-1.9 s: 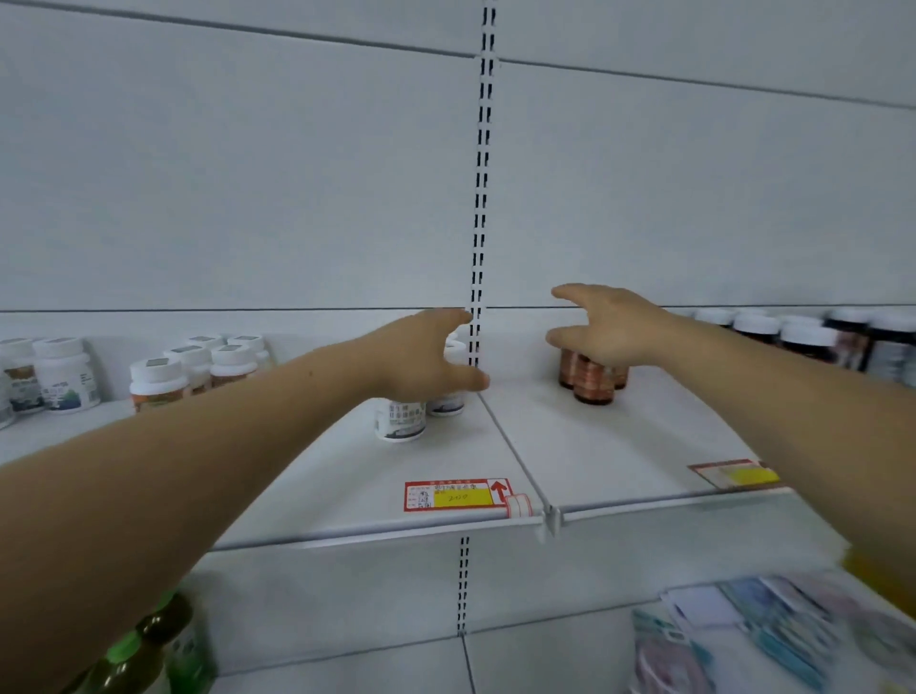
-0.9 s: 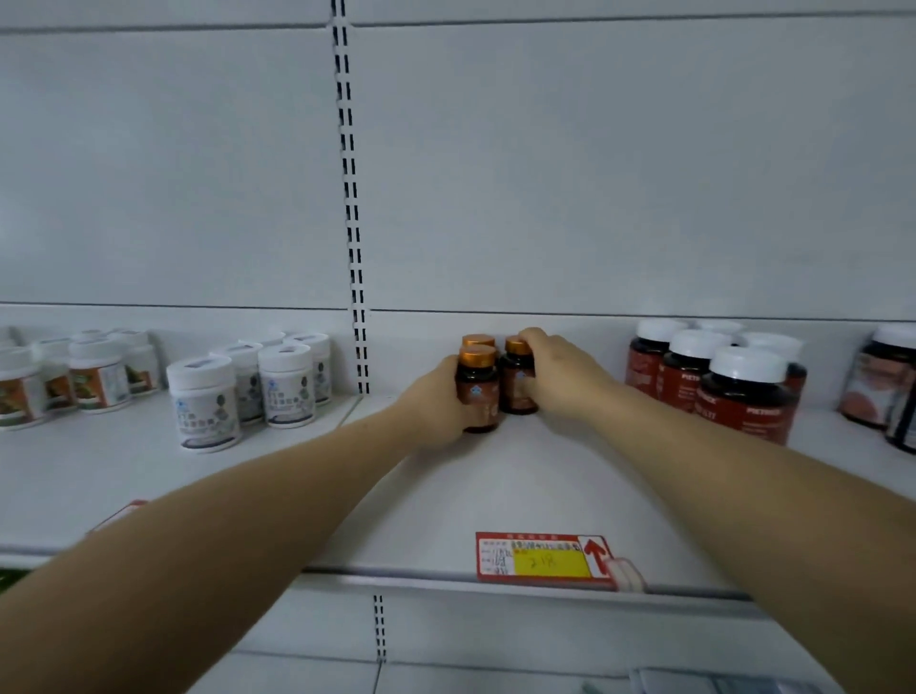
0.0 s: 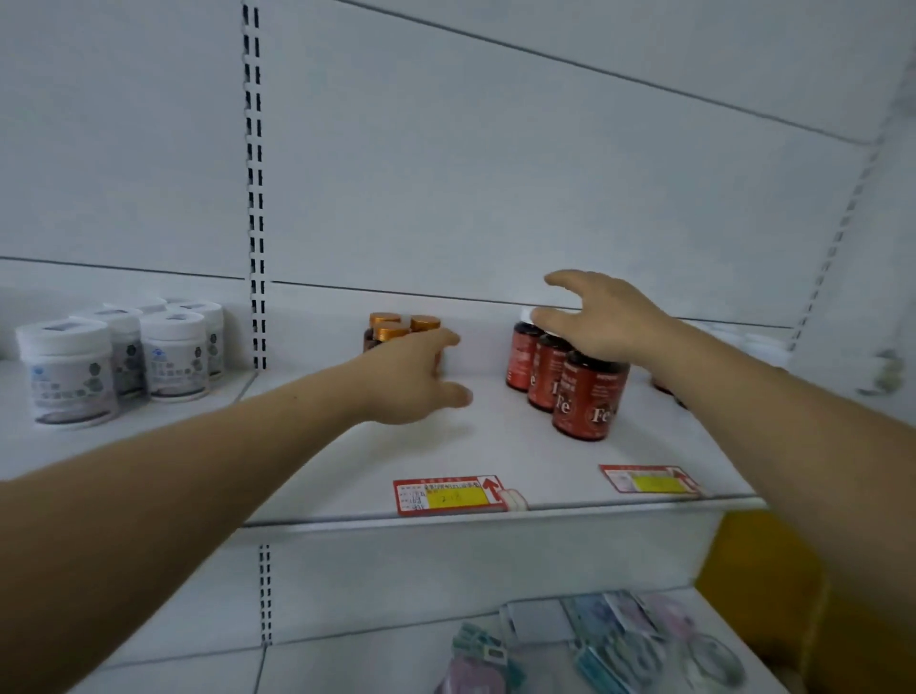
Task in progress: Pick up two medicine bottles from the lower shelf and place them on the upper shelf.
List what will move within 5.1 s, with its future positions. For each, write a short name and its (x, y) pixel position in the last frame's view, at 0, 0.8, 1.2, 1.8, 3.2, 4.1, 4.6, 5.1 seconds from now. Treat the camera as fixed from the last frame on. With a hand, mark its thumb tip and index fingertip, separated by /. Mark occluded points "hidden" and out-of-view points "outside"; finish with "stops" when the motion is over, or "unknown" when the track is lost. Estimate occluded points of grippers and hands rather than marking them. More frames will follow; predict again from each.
pink-label bottle with white cap: (751, 379) (751, 379) (751, 379) (751, 379) (751, 379) (751, 379) (744, 392) (732, 391)
pink-label bottle with white cap: hidden (816, 371) (816, 371) (816, 371) (816, 371) (816, 371) (786, 382) (772, 380)
left hand: (475, 390)/(460, 334) (611, 417)/(577, 340) (602, 416)/(565, 354) (607, 419)/(581, 339) (598, 419)/(559, 347) (789, 397)/(731, 332) (783, 419)/(735, 355) (776, 414)/(712, 349)
right hand: (530, 308)/(543, 271) (608, 366)/(606, 320) (615, 364)/(609, 317) (602, 370)/(598, 315) (605, 374)/(603, 315) (782, 331)/(773, 298) (778, 377)/(768, 334) (768, 375)/(759, 331)

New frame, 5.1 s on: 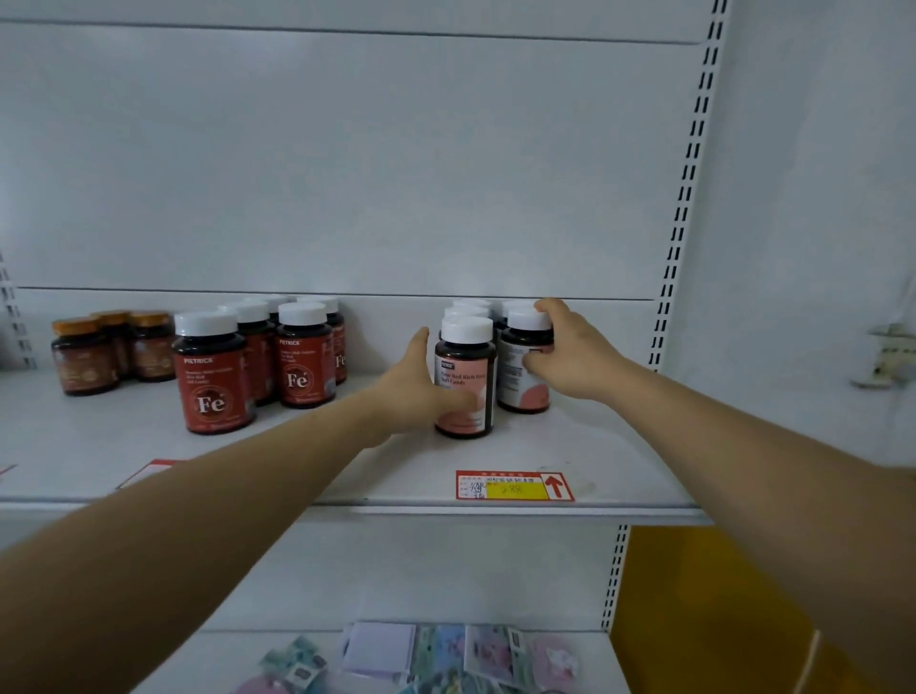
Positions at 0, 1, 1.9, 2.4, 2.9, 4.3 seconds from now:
pink-label bottle with white cap: (465, 378) (466, 377) (464, 376) (467, 377) (460, 377) (490, 377)
left hand: (479, 404)/(437, 327) (486, 412)/(458, 346) (476, 412)/(455, 351) (478, 409)/(443, 349) (468, 412)/(447, 339) (489, 408)/(470, 359)
right hand: (524, 357)/(534, 304) (524, 362)/(529, 303) (528, 376)/(543, 300) (534, 375)/(547, 300) (529, 374)/(545, 300) (526, 372)/(541, 300)

